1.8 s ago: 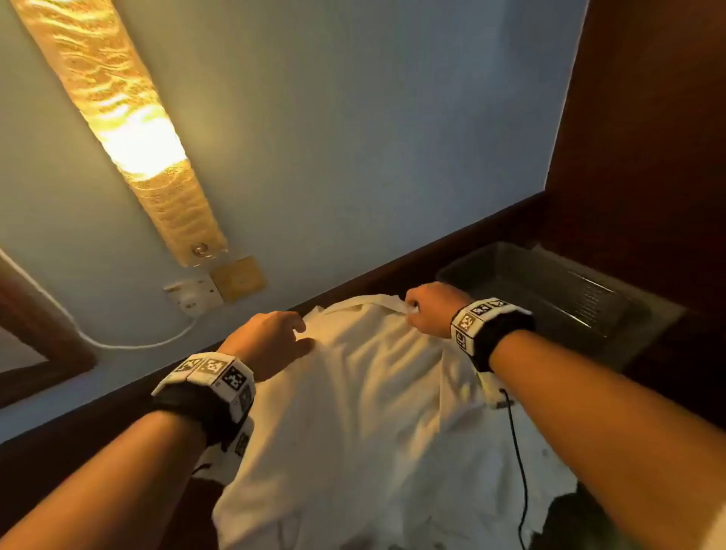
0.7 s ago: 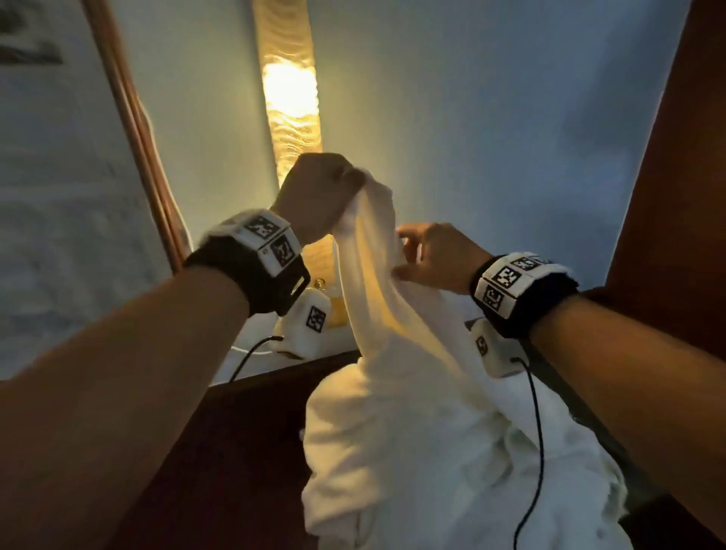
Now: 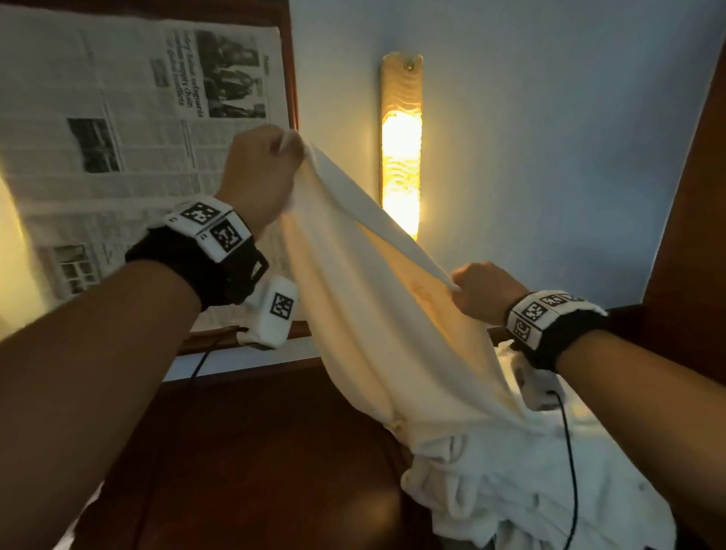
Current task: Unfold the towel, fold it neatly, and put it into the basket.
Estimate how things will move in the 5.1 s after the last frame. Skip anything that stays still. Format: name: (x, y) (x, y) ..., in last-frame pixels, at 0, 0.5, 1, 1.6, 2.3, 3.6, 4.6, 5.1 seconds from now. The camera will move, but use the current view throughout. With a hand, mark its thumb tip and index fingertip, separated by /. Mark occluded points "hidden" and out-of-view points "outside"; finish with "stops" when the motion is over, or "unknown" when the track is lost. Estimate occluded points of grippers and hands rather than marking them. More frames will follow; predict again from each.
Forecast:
white towel with embroidered lettering: (397, 335) (402, 373) (427, 385) (478, 418) (395, 417) (397, 410) (445, 446) (451, 475)
left hand: (295, 135)/(298, 168) (302, 229)/(298, 213) (366, 231)/(368, 249) (451, 275)/(444, 285) (327, 219)/(330, 243) (343, 253)/(372, 264) (417, 277)/(436, 299) (434, 240)/(450, 256)
right hand: (458, 290)/(460, 300) (422, 222)/(408, 227) (479, 281)/(487, 294) (454, 267)/(458, 267) (431, 354)/(439, 372) (440, 264)/(414, 267) (497, 295)/(470, 296) (465, 325)/(506, 321)

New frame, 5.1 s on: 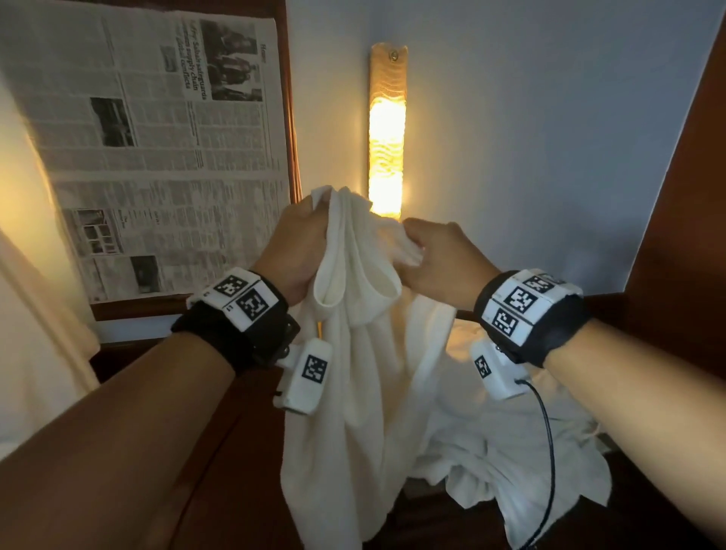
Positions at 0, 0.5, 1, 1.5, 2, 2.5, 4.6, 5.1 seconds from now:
white towel with embroidered lettering: (357, 369) (312, 354) (283, 426) (277, 420) (257, 364) (249, 283) (230, 415) (222, 470)
left hand: (354, 198)/(365, 211) (274, 164)/(280, 180) (283, 232)/(287, 259) (247, 215)/(252, 238) (201, 128)/(220, 142) (216, 79)/(234, 84) (130, 190)/(149, 194) (226, 254)/(225, 275)
right hand: (381, 266)/(412, 264) (448, 287)/(438, 289) (322, 244)/(332, 253) (388, 279)/(385, 290) (251, 103)/(244, 99) (217, 44)/(206, 51) (377, 422)/(377, 433) (379, 395)/(379, 403)

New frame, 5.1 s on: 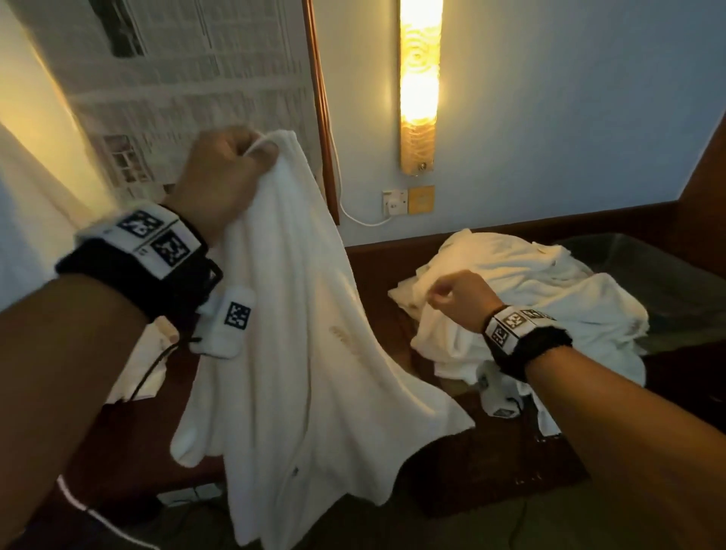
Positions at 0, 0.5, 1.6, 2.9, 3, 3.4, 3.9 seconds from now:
white towel with embroidered lettering: (301, 352) (354, 339) (444, 342) (282, 284) (284, 281) (265, 345) (246, 360)
left hand: (278, 143)/(281, 165) (362, 139)/(371, 151) (409, 191)/(416, 197) (242, 219)/(245, 228) (267, 253)/(269, 261) (220, 229)/(223, 249) (209, 278)/(204, 296)
right hand: (432, 295)/(432, 303) (370, 204)/(362, 209) (456, 286)/(444, 271) (255, 69)/(256, 74) (251, 46)/(249, 53) (253, 177)/(249, 171) (243, 194)/(244, 206)

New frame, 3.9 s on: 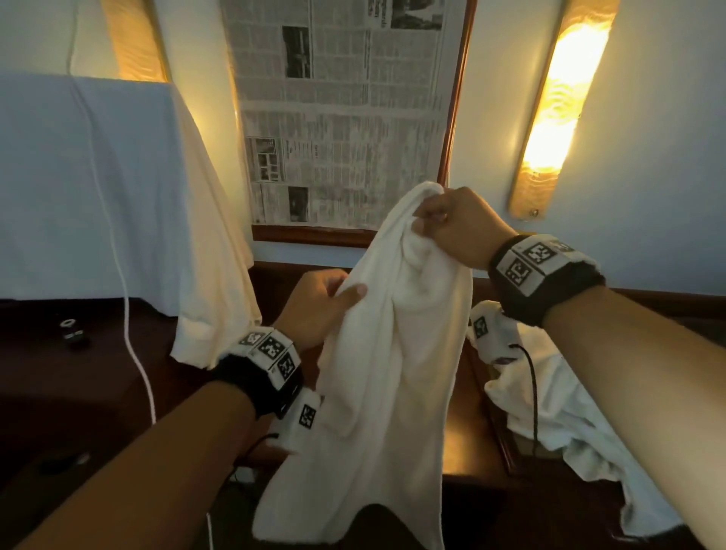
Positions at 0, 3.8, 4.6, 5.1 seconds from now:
white towel with embroidered lettering: (386, 369) (362, 362) (360, 392) (355, 385)
left hand: (368, 285)/(358, 300) (267, 286)/(275, 289) (319, 346)/(306, 329) (315, 402)/(302, 375)
right hand: (418, 216)/(411, 226) (454, 302)/(468, 303) (409, 357)/(421, 335) (416, 424)/(429, 390)

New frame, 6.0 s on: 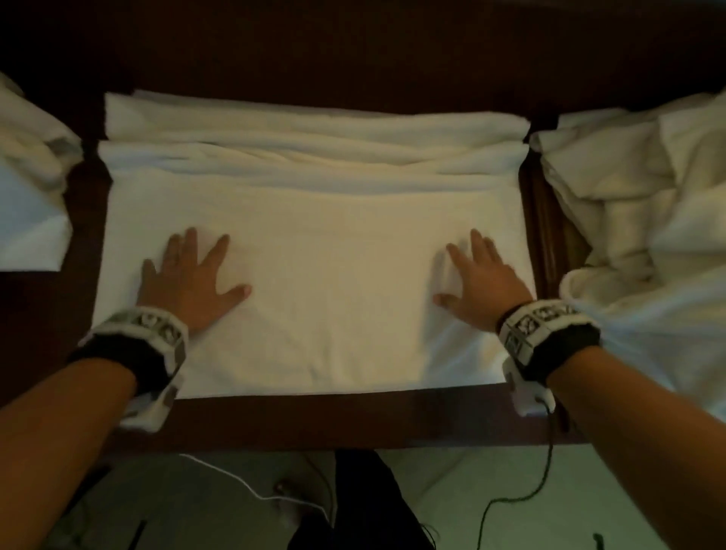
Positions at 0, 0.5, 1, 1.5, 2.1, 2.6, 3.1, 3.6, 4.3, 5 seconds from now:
white towel with embroidered lettering: (318, 249) (306, 290) (305, 311) (310, 308) (307, 347) (320, 288) (327, 258) (308, 313) (294, 310) (308, 306)
left hand: (250, 283)/(225, 235) (213, 477)/(209, 394) (172, 456)/(184, 406) (161, 448)/(171, 405) (98, 463)/(110, 481) (103, 289)/(133, 273) (171, 270)/(161, 221) (194, 429)/(166, 366) (240, 391)/(222, 336) (201, 335)/(154, 298)
right hand: (434, 294)/(451, 240) (439, 458)/(438, 385) (452, 459)/(454, 394) (472, 445)/(468, 426) (517, 443)/(500, 428) (515, 293)/(508, 296) (496, 256)/(493, 236) (388, 405)/(417, 349) (352, 395)/(362, 336) (352, 377)/(362, 320)

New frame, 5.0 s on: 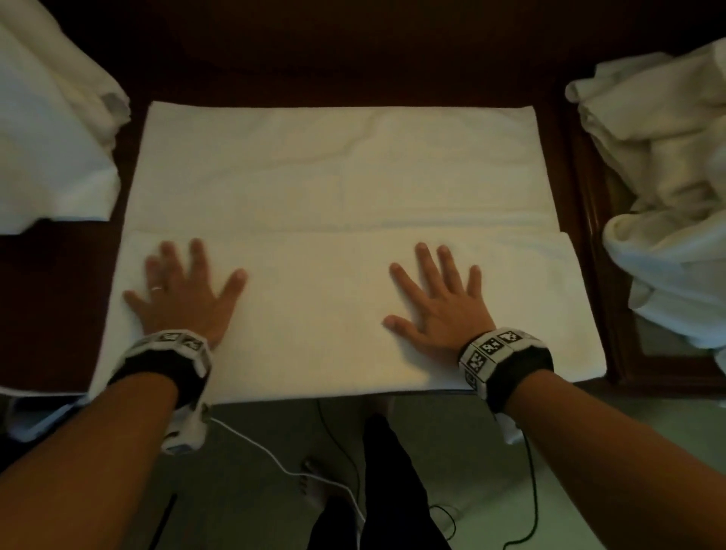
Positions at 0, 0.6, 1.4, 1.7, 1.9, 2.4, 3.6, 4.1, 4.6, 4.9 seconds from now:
white towel with embroidered lettering: (344, 249) (339, 261) (354, 252) (360, 222) (365, 220) (361, 256) (354, 241) (353, 254) (354, 259) (347, 257)
left hand: (241, 275)/(196, 244) (278, 329)/(258, 280) (254, 168)/(265, 134) (260, 134)/(267, 96) (258, 127)/(248, 109) (223, 158)/(205, 152) (259, 303)/(275, 267) (263, 337)/(279, 299) (186, 339)/(195, 301) (219, 328)/(219, 289)
right hand: (389, 318)/(397, 265) (440, 321)/(454, 275) (474, 163)/(467, 122) (471, 130)/(474, 109) (480, 119)/(487, 101) (529, 179)/(540, 181) (509, 304)/(490, 265) (507, 327)/(488, 284) (389, 338)/(347, 302) (380, 326)/(343, 291)

